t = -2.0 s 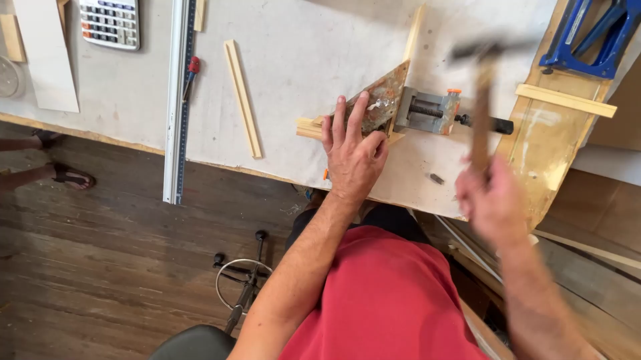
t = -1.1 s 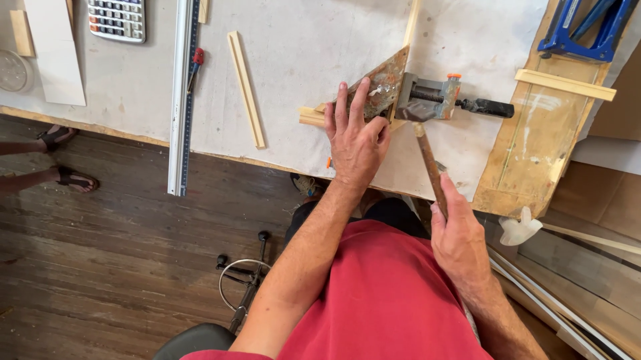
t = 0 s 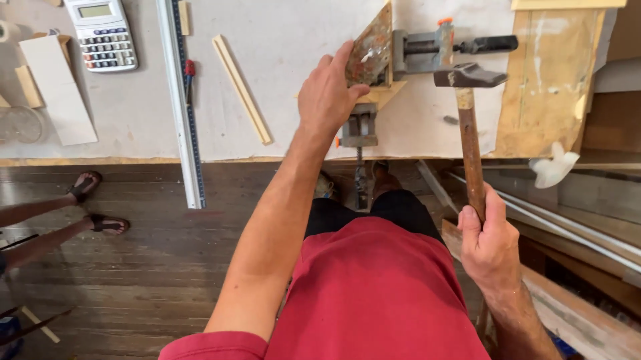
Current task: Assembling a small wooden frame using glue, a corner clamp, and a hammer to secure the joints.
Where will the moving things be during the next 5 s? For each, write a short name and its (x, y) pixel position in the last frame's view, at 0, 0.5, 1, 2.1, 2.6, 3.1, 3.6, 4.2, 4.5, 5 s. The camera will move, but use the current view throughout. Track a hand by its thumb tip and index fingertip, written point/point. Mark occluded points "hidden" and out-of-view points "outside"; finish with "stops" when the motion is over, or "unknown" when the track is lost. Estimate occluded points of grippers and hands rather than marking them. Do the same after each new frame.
wooden-handled hammer: (469, 135) (433, 136) (433, 126) (425, 120) (443, 126) outside outside stops
grey metal corner clamp: (403, 55) (403, 55) (403, 55) (403, 55) (403, 55) (403, 55) (399, 69) (373, 133) (375, 135) (372, 124)
paint-stained trapezoid block: (371, 52) (372, 54) (371, 52) (370, 51) (370, 53) (369, 57) (370, 59) (366, 109) (368, 111) (362, 98)
L-shaped wooden frame corner: (391, 30) (391, 30) (391, 30) (391, 30) (391, 30) (391, 30) outside (422, 81) (421, 85) (410, 67)
short thick wooden spacer: (365, 97) (365, 97) (365, 97) (365, 97) (365, 97) (365, 97) (335, 88) (319, 115) (320, 116) (314, 110)
thin triangular wooden shim: (393, 90) (393, 90) (393, 90) (393, 90) (393, 90) (393, 90) (391, 96) (362, 149) (361, 150) (364, 140)
left hand: (368, 87)/(348, 41) (369, 84)/(351, 36) (369, 84)/(352, 35) (370, 83)/(350, 36) (367, 84)/(350, 39) (349, 137)/(340, 151) (356, 172)/(346, 174) (299, 193)/(286, 188) (287, 194)/(285, 184) (304, 204)/(305, 194)
right hand: (469, 210)/(480, 182) (441, 203)/(449, 174) (441, 196)/(449, 167) (437, 185)/(443, 153) (445, 187)/(456, 160) outside (479, 79)/(484, 56) (425, 182)/(431, 190) (427, 176)/(436, 185) (429, 154)/(456, 164)

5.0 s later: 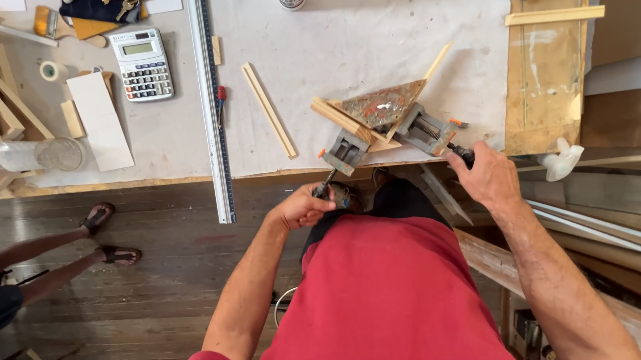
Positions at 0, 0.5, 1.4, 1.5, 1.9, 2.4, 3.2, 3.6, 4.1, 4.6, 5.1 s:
grey metal corner clamp: (393, 130) (388, 123) (393, 123) (392, 121) (388, 120) (374, 124) (388, 92) stops
paint-stained trapezoid block: (382, 107) (381, 102) (384, 100) (384, 97) (384, 97) (380, 87) (389, 12) stops
L-shaped wooden frame corner: (429, 74) (428, 65) (436, 48) (435, 35) (435, 35) (435, 35) (396, 98) (397, 95) (418, 46) (367, 30) (372, 69)
short thick wooden spacer: (340, 119) (340, 113) (342, 111) (341, 108) (341, 108) (340, 104) (334, 97) stops
thin triangular wooden shim: (385, 145) (383, 139) (385, 134) (386, 129) stops
left hand: (334, 208)/(333, 199) (301, 183)/(314, 189) (303, 179)/(302, 189) (318, 166)/(306, 160) (369, 140)/(337, 118) (369, 139)/(349, 112) (368, 125)/(354, 96) (370, 122)/(356, 97) (371, 89)/(381, 66) (368, 103)/(371, 88) (374, 129)/(379, 113)
right hand: (449, 153)/(473, 161) (459, 145)/(468, 145) (442, 148)/(471, 122) (425, 140)/(454, 106) (397, 127)/(423, 94) (387, 107)/(388, 50) (406, 101)/(406, 84) (403, 103)/(403, 82) (447, 76)/(431, 59) (386, 82)/(385, 58) (393, 47)/(390, 53)

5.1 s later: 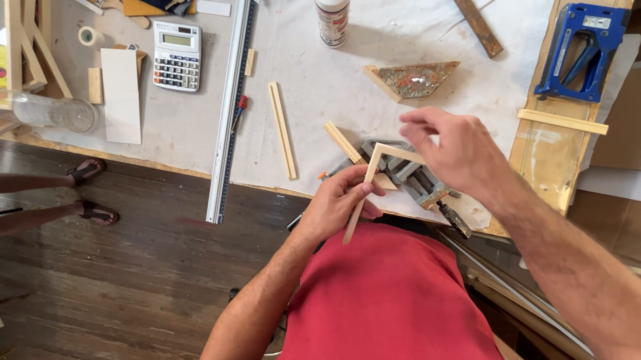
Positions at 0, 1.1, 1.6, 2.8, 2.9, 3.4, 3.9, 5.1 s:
L-shaped wooden frame corner: (379, 149) (387, 163) (407, 159) (360, 155) (371, 158) (395, 168) (395, 176) (394, 185)
left hand: (370, 186)/(379, 171) (385, 197)/(383, 180) (386, 190)/(381, 168) (339, 199)/(334, 173) (348, 195)/(346, 167) (364, 195)/(365, 168) (370, 199)/(369, 175) (367, 203)/(368, 183)
right hand: (405, 125)/(402, 125) (408, 166)/(408, 144) (441, 172)/(426, 136) (435, 112)/(433, 89) (443, 144)/(436, 112) (416, 207)/(406, 157) (413, 210)/(409, 162) (410, 180)/(433, 157)

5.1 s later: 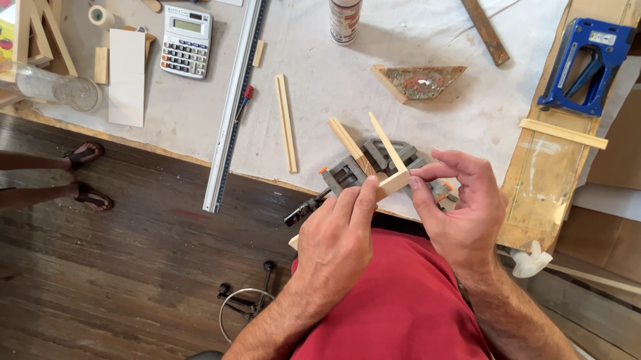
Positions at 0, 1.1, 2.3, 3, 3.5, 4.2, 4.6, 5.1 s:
grey metal corner clamp: (379, 162) (379, 162) (379, 162) (379, 162) (379, 162) (398, 142) (399, 129) (399, 129)
L-shaped wooden frame corner: (399, 179) (247, 162) (251, 136) stops
short thick wooden spacer: (351, 145) (351, 145) (351, 145) (351, 145) (351, 145) (354, 157) (363, 169) (365, 170)
thin triangular wooden shim: (381, 184) (381, 184) (381, 184) (381, 184) (381, 184) (381, 184) (412, 152) (411, 151)
left hand: (369, 198)/(372, 177) (246, 213)/(247, 212) (281, 245)/(274, 252) (275, 252)/(271, 248) (291, 190)/(293, 183) (378, 171)/(381, 154) (370, 176)/(370, 162) (373, 177)/(375, 163)
right hand: (413, 178)/(438, 155) (401, 208)/(398, 200) (561, 226)/(561, 207) (519, 223)/(529, 235) (407, 200)/(439, 175) (422, 156)/(426, 114) (413, 164)/(431, 157) (427, 148)/(429, 149)

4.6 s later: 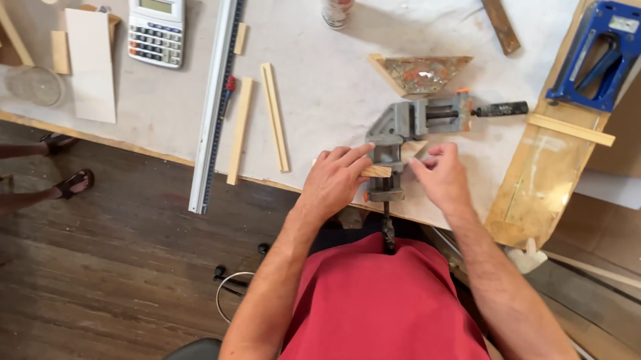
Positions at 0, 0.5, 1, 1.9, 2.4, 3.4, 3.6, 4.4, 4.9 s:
short thick wooden spacer: (361, 169) (362, 169) (363, 166) (382, 158) stops
thin mitred wooden strip: (276, 117) (276, 117) (276, 117) (276, 117) (274, 97) (424, 131) (354, 149) (383, 148) (383, 148)
thin mitred wooden strip: (271, 118) (271, 118) (271, 118) (271, 118) (270, 99) (274, 145) (273, 152) (368, 127) (385, 84)
left hand: (368, 179)/(368, 165) (371, 180)/(374, 165) (373, 175)/(370, 164) (396, 159)/(395, 160) (285, 129)/(265, 106) (275, 171)/(273, 162) (271, 180)/(268, 168) (377, 131)/(379, 129) (377, 109)/(389, 108)
right hand: (414, 163)/(432, 154) (430, 147)/(431, 147) (420, 162)/(427, 156) (456, 164)/(446, 177) (467, 166)/(461, 168) (445, 139)/(432, 131) (370, 143)/(372, 150) (421, 120)/(412, 106) (439, 90)/(416, 31)

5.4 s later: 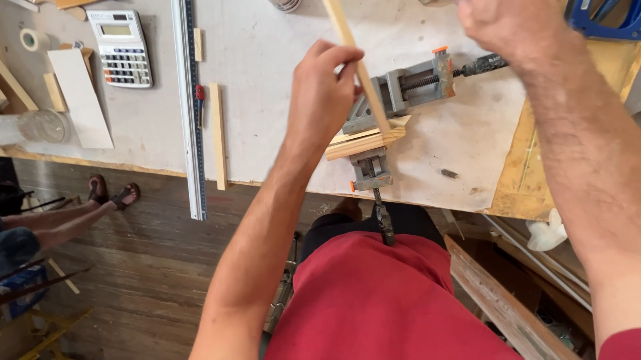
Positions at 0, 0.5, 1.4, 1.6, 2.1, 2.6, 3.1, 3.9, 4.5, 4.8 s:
paint-stained trapezoid block: (439, 2) outside (406, 57) (363, 102) (337, 106) (359, 104) (358, 104) (354, 107) (359, 104) (358, 103)
thin mitred wooden strip: (358, 62) (379, 54) (363, 50) (363, 50) (372, 59) (377, 57) (374, 59) (360, 58) stops
left hand: (357, 60)/(366, 57) (381, 49)/(381, 47) (327, 16)/(341, 7) (362, 82)/(368, 83) (325, 80)/(341, 72) (355, 83)/(366, 86) (356, 81)/(360, 82) (336, 87)/(329, 72) (355, 143)/(339, 124) (355, 142)/(337, 125)
right hand: outside/(474, 8) outside (453, 3)/outside (386, 49)/(361, 33) (364, 47)/(371, 21) (374, 44)/(368, 12) (378, 34)/(373, 22) (403, 100)/(403, 86) (378, 219)/(380, 205) (375, 208)/(396, 186)

